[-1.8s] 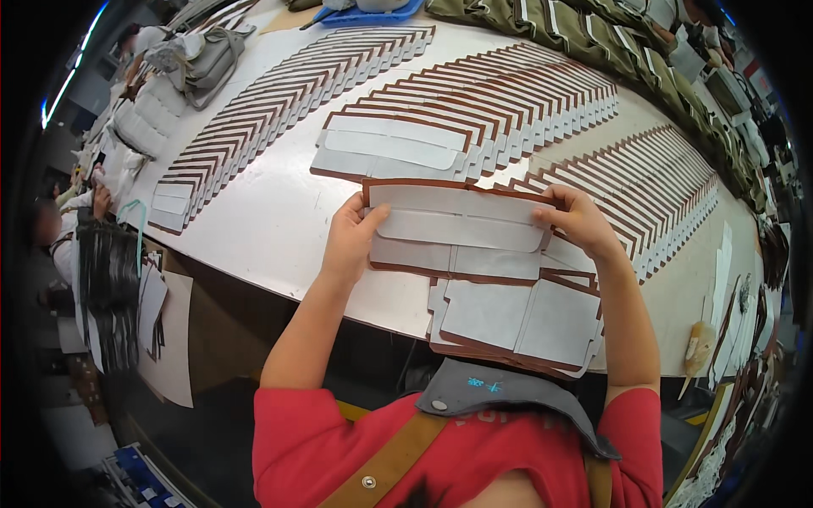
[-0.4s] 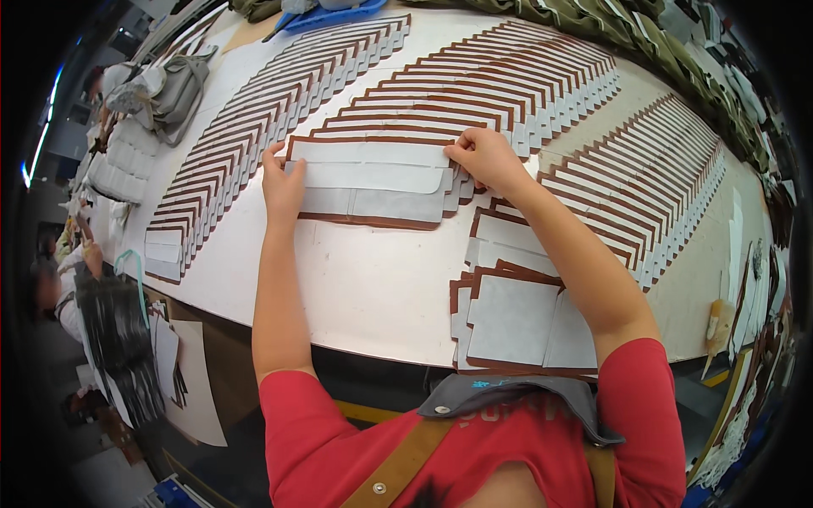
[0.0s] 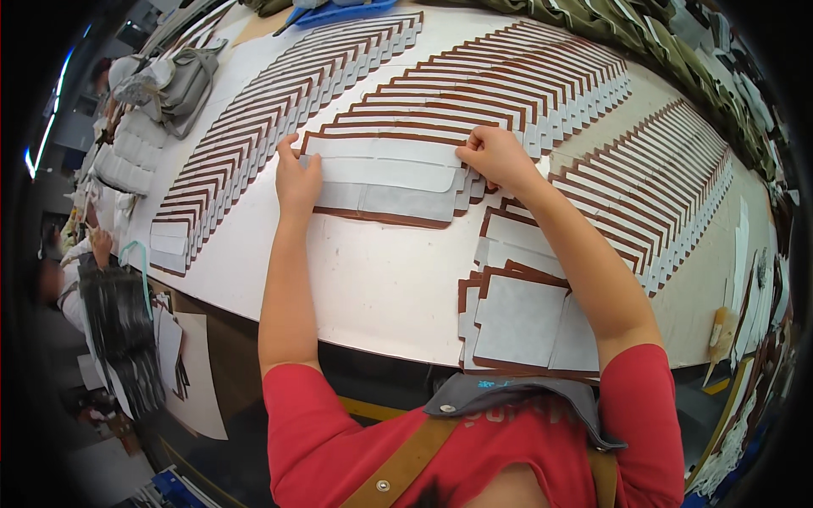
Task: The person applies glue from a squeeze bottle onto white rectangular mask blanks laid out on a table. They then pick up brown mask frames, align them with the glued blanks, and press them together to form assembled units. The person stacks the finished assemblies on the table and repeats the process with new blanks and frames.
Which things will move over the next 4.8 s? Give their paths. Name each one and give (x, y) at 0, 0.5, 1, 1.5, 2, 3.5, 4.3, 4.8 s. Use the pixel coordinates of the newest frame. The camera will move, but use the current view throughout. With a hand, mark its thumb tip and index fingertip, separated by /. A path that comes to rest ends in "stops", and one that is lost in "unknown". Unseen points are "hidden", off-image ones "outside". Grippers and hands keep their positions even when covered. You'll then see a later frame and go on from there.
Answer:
brown-edged panel with white strip: (384, 179) (379, 175) (401, 178) stops
white slotted blank: hidden (743, 256) (743, 256) (735, 241) (736, 243) (682, 295) (652, 282) (654, 286)
white slotted blank: hidden hidden hidden hidden hidden hidden (687, 275) (680, 298)
white slotted blank: hidden hidden hidden hidden hidden (755, 271) (755, 271) (748, 245)
left hand: (316, 157)/(294, 138) (314, 149)/(309, 138) (445, 151)/(452, 140) (563, 197)/(570, 180) (660, 272)/(671, 260) (666, 303)/(661, 303) (636, 282)/(632, 243) (637, 289)/(627, 241)
right hand: (460, 155)/(473, 159) (633, 178)/(634, 180) (721, 258)/(721, 257) (725, 269)/(726, 267) (728, 269)/(726, 271) (681, 312)/(678, 313) (665, 292)/(674, 271) (731, 257)/(733, 258)

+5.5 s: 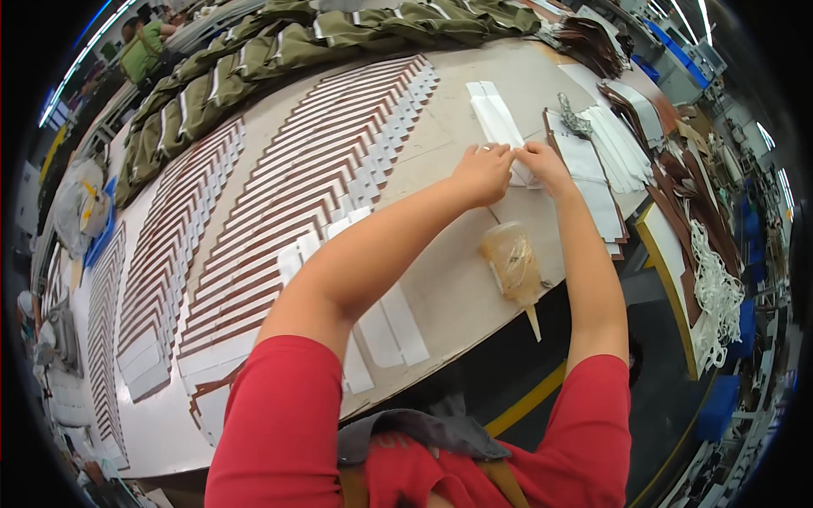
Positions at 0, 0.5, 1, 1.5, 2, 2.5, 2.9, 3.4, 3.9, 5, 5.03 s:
white slotted blank: (500, 131) (691, 137) (428, 242) (425, 263) stops
glue squeeze bottle: (512, 263) (512, 263) (512, 263) (517, 260) (521, 253) (451, 187) (443, 181) (374, 177) (336, 181) (386, 305) (389, 302)
left hand: (507, 173)/(507, 158) (516, 168)/(507, 156) (323, 235)/(328, 221) (294, 308)/(296, 294) (307, 313)/(307, 301) (306, 302)/(308, 289) (309, 297)/(309, 284) (306, 307)/(301, 296) (311, 315)/(305, 297) stops
right hand: (513, 150)/(518, 160) (701, 141)/(695, 136) (433, 292)/(427, 265) (519, 235)/(551, 225) (520, 233)/(522, 235) (485, 169)/(446, 159) (474, 169)/(440, 159) (384, 170)/(384, 165) (334, 175)/(347, 170) (382, 298)/(391, 278) (390, 289)/(393, 274)

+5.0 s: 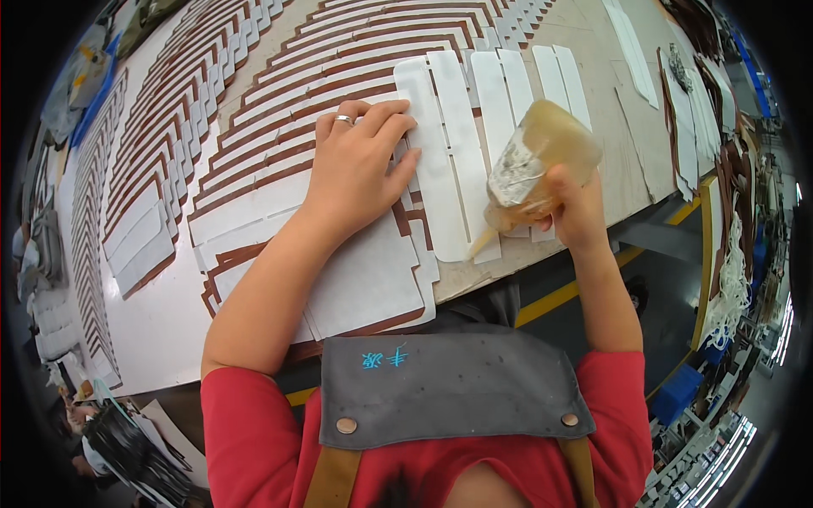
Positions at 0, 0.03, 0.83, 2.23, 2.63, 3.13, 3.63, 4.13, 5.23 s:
glue squeeze bottle: (540, 163) (543, 160) (533, 30) (543, 20) (549, 21) (567, 95) (566, 163) (713, 245) (576, 24)
left hand: (408, 154)/(410, 127) (408, 155)/(410, 128) (410, 157)/(411, 132) (406, 156)/(409, 130) (407, 157)/(409, 131) (404, 154)/(407, 130) (381, 140)/(385, 113) (376, 118)/(367, 98) (474, 173)/(489, 155)
right hand: (561, 153)/(538, 134) (573, 146)/(542, 130) (543, 21)/(528, 25) (541, 11)/(540, 7) (552, 11)/(543, 11) (573, 93)/(564, 85) (591, 173)/(565, 153) (729, 273)/(714, 237) (580, 13)/(575, 17)

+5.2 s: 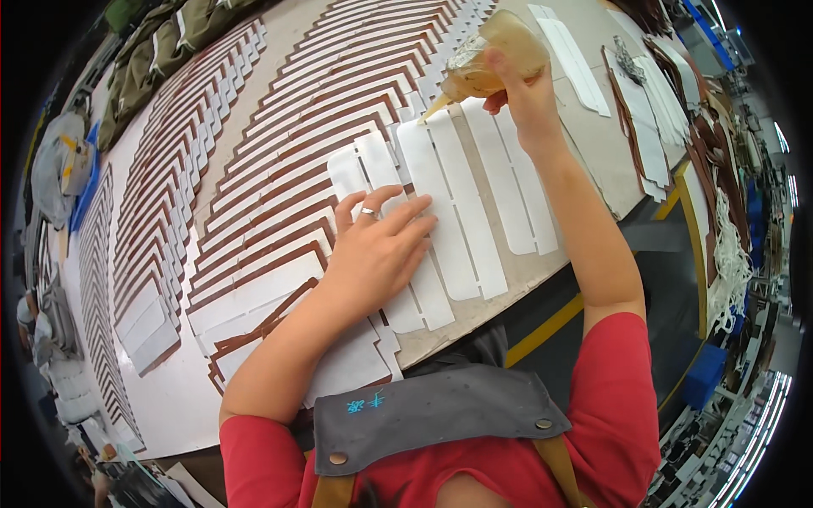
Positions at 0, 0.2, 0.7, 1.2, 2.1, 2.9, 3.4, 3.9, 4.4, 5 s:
glue squeeze bottle: (495, 58) (494, 58) (520, 122) (549, 193) (527, 113) (604, 260) (660, 110) (519, 62) (525, 65) (558, 155)
right hand: (491, 49)/(494, 51) (490, 53)/(489, 54) (518, 117)/(520, 106) (573, 179)/(547, 166) (534, 109)/(525, 105) (564, 312)/(625, 207) (691, 126)/(654, 92) (503, 67)/(526, 51) (513, 66)/(532, 54) (555, 157)/(556, 137)

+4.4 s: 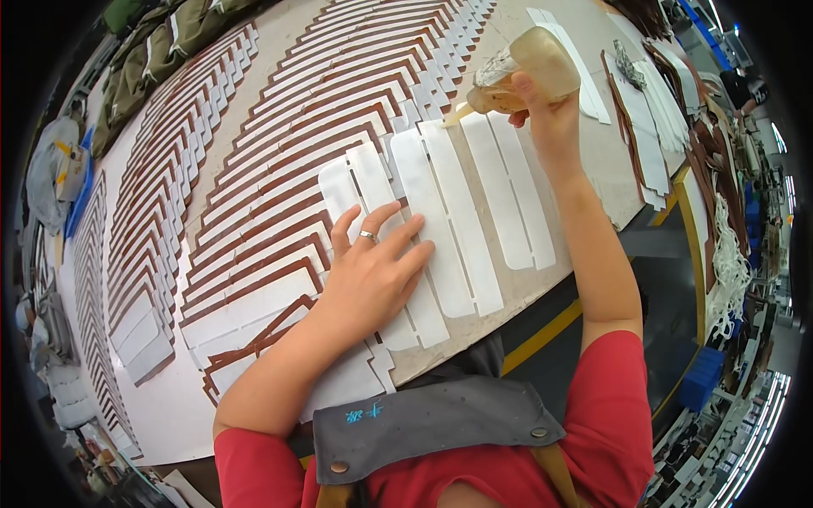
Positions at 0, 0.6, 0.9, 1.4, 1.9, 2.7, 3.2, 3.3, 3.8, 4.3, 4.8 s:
glue squeeze bottle: (525, 72) (557, 167) (571, 221) (586, 87) (552, 61) (588, 187) (562, 67) (557, 64) (584, 127) (614, 265) (613, 110)
left hand: (414, 264)/(426, 250) (410, 259)/(424, 246) (410, 255)/(422, 245) (452, 260)/(457, 237) (489, 261)/(493, 238) (485, 256)/(490, 237) stops
right hand: (513, 75)/(531, 61) (555, 170)/(556, 148) (582, 224)/(569, 197) (598, 88)/(582, 80) (548, 52)/(542, 56) (599, 184)/(587, 170) (567, 50)/(556, 53) (556, 48)/(548, 50) (588, 128)/(578, 119) (581, 311)/(630, 214) (615, 122)/(608, 105)

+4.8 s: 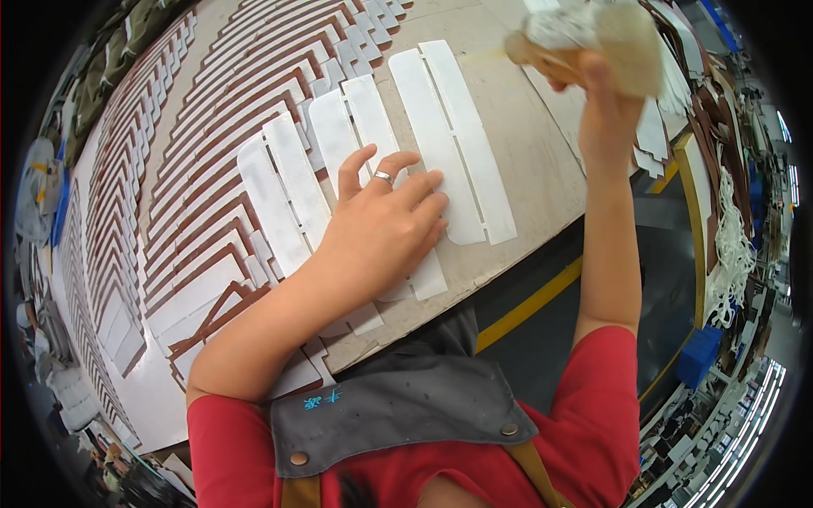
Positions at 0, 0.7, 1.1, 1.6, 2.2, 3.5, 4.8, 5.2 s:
white slotted blank: (297, 221) (297, 221) (297, 221) (297, 221) (297, 221) (297, 221) (215, 262) (196, 295)
glue squeeze bottle: (588, 48) (541, 11) (579, 74) (607, 164) (581, 101) (603, 150) stops
left hand: (429, 226)/(436, 206) (431, 227)/(439, 207) (428, 225)/(436, 206) (423, 221)/(436, 202) (316, 216)/(319, 185) (251, 293)/(253, 281) (198, 334)/(193, 322) (148, 390)/(136, 381)
right hand: (589, 60)/(583, 44) (539, 4)/(537, 5) (586, 73)/(578, 64) (641, 162)/(610, 142) (585, 61)/(562, 68) (405, 366)/(391, 339) (362, 267)/(356, 221) (269, 227)/(284, 179)

